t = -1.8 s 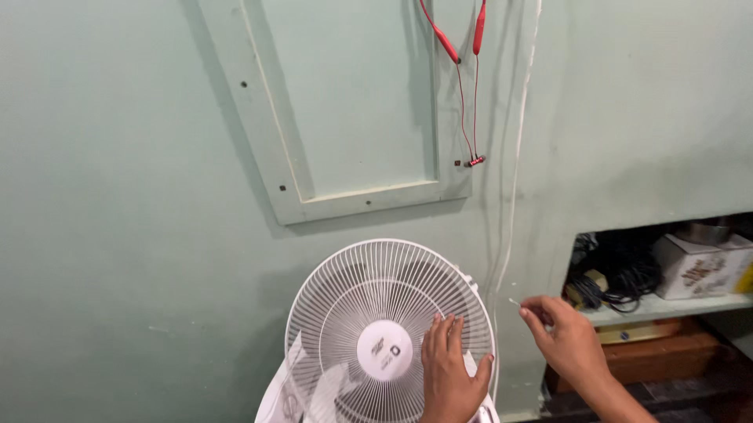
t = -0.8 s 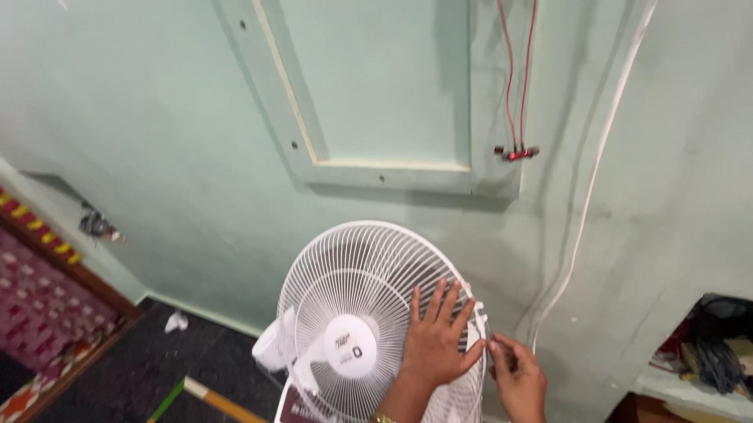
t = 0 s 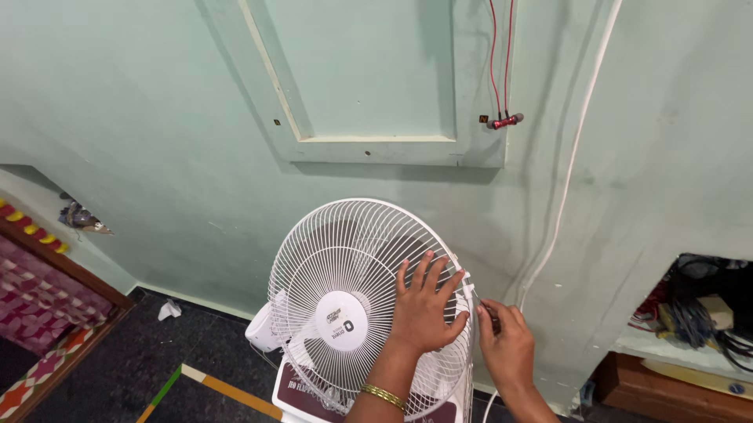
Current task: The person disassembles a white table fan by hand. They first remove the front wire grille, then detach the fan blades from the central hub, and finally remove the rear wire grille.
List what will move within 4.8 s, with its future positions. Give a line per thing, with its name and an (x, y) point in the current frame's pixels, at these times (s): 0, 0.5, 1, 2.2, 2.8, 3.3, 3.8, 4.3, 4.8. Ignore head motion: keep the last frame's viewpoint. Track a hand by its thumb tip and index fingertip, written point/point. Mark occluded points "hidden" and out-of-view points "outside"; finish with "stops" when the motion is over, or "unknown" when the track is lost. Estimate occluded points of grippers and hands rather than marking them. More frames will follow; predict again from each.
white table fan: (342, 320) (342, 320) (342, 320) (342, 320) (342, 320) (342, 320) (342, 320) (342, 320) (354, 287)
left hand: (465, 313)/(461, 272) (464, 312)/(460, 271) (462, 308)/(459, 271) (462, 298)/(454, 264) (458, 303)/(453, 266) (457, 303)/(453, 266) (457, 306)/(452, 270) (459, 307)/(451, 269) (457, 311)/(434, 268)
right hand: (479, 308)/(484, 301) (478, 308)/(484, 299) (475, 302)/(476, 299) (470, 311)/(474, 295) (473, 310)/(467, 310) (470, 308)/(474, 304) (470, 306)/(469, 310) (480, 302)/(467, 306) (485, 264)/(487, 267)

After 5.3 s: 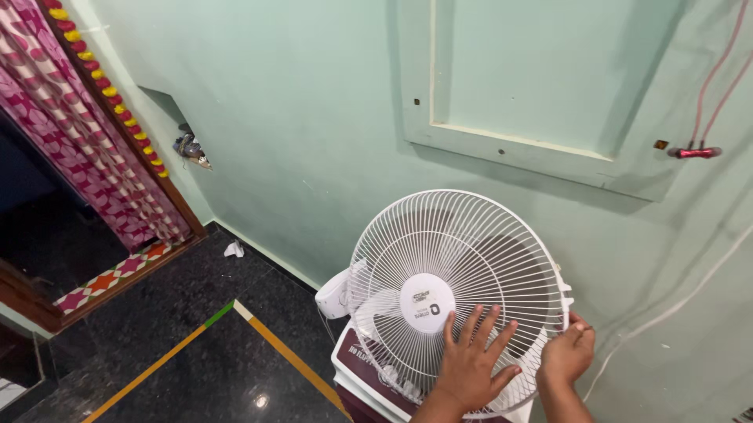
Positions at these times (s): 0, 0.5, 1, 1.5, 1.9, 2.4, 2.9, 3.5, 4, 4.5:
white table fan: (428, 303) (418, 319) (423, 322) (411, 317) (359, 315) (271, 323) (175, 352) outside outside outside
left hand: (518, 369)/(512, 324) (364, 268)/(337, 265) (356, 265)/(343, 270) (343, 269)/(311, 273) (273, 278)/(231, 282) (138, 316)/(87, 332) outside outside unknown
right hand: (583, 323)/(569, 313) (573, 323)/(575, 332) (591, 335)/(586, 346) (543, 307)/(544, 327) (465, 282)/(467, 294) (365, 264)/(372, 274) (268, 265)/(284, 278) (63, 303)/(96, 311) outside outside

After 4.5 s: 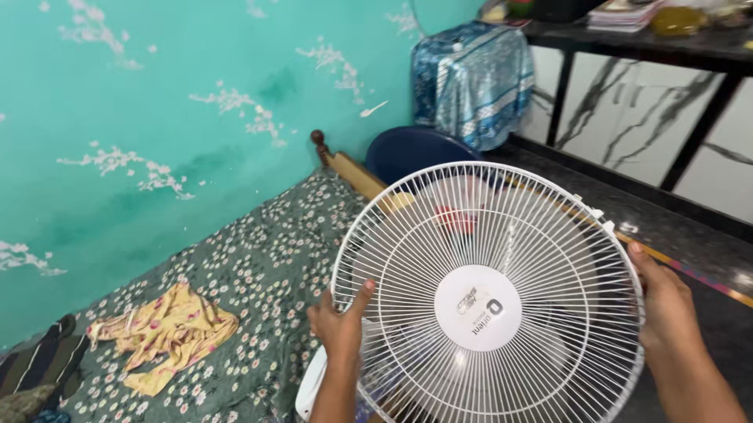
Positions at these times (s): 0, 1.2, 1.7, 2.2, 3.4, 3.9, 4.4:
white table fan: (478, 308) (339, 272) (346, 277) (328, 259) (326, 251) stops
left hand: (373, 286)/(331, 296) (291, 273)/(283, 273) (296, 276)/(274, 268) (306, 251)/(289, 240) (319, 274)/(308, 240) stops
right hand: (638, 249)/(620, 259) (405, 239)/(406, 242) (416, 243)/(418, 249) (366, 242)/(365, 242) (337, 239)/(340, 237) stops

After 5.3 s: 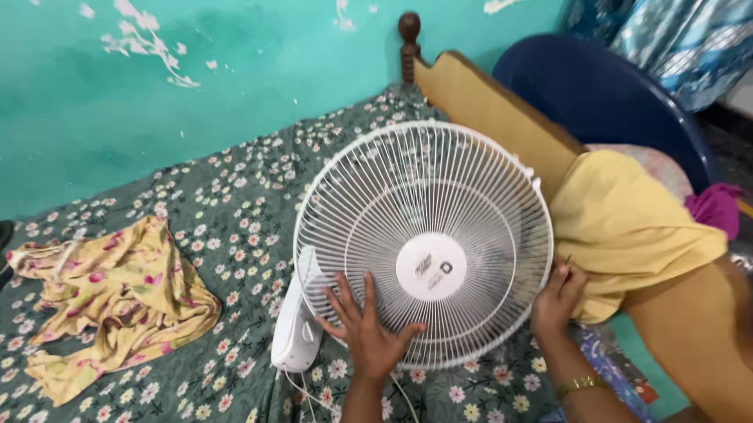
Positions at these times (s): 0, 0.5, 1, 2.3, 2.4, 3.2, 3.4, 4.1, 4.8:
white table fan: (431, 267) (441, 262) (447, 254) (439, 239) (442, 260) (467, 392) (455, 352) (453, 337) (462, 335)
small metal screw: (567, 260) hidden hidden hidden hidden hidden (622, 266) (603, 255) (612, 258)
left hand: (425, 328)/(365, 276) (431, 314)/(380, 269) (430, 331)/(395, 299) (378, 336)/(350, 328) (375, 354)/(348, 343) (604, 395)/(575, 343) (637, 287)/(642, 242) (650, 294)/(628, 240) (651, 285)/(613, 231)
right hand: (562, 267)/(563, 267) (552, 298)/(556, 294) (548, 294)/(552, 295) (560, 272)/(554, 267) (568, 294)/(559, 286) (669, 291)/(662, 281) (626, 277)/(619, 273) (611, 263)/(609, 254) (621, 270)/(612, 266)

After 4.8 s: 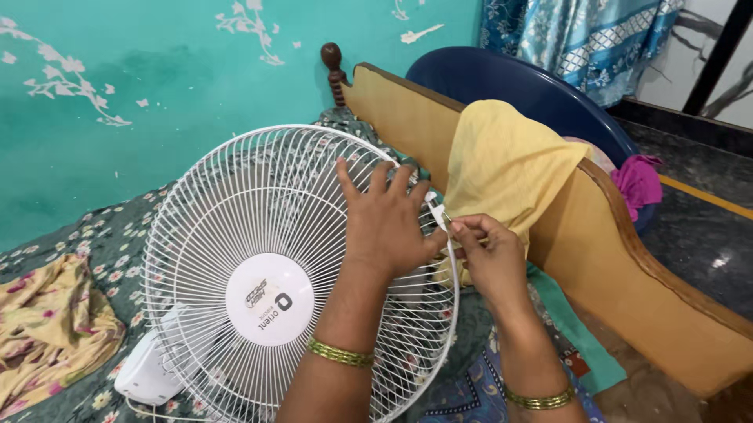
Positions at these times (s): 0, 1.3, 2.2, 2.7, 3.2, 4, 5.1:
left hand: (450, 228)/(420, 184) (458, 242)/(430, 178) (446, 238)/(423, 183) (435, 215)/(431, 188) stops
right hand: (455, 228)/(452, 226) (460, 228)/(455, 218) (454, 233)/(461, 224) (451, 232)/(437, 242) (455, 234)/(456, 225) (455, 230)/(447, 231) (450, 237)/(444, 230)

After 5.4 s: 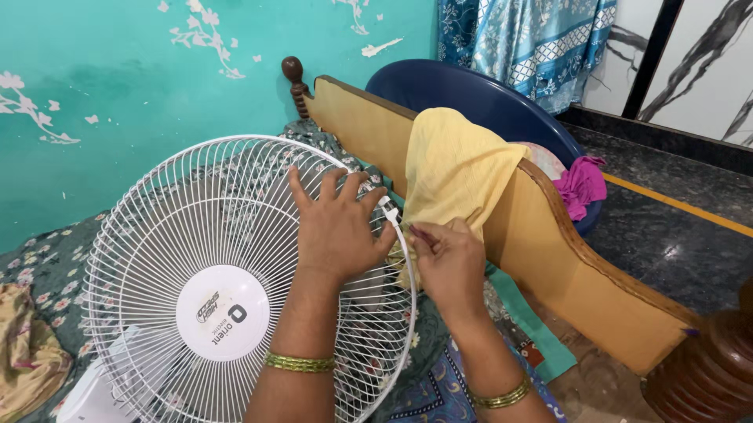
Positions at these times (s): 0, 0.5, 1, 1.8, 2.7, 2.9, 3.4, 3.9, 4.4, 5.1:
left hand: (390, 224)/(378, 190) (390, 223)/(379, 189) (389, 223)/(379, 190) (390, 224)/(377, 191) (396, 219)/(389, 227) (403, 224)/(390, 233) (405, 232)/(382, 205) (404, 245)/(377, 212) (403, 241)/(378, 215) (402, 239)/(380, 210)
right hand: (415, 241)/(418, 228) (413, 239)/(408, 235) (412, 238)/(405, 238) (407, 235)/(402, 231) (416, 235)/(409, 226) (421, 241)/(405, 241) (421, 237)/(420, 222) (416, 243)/(406, 237) (412, 242)/(411, 234) (417, 239)/(418, 227)

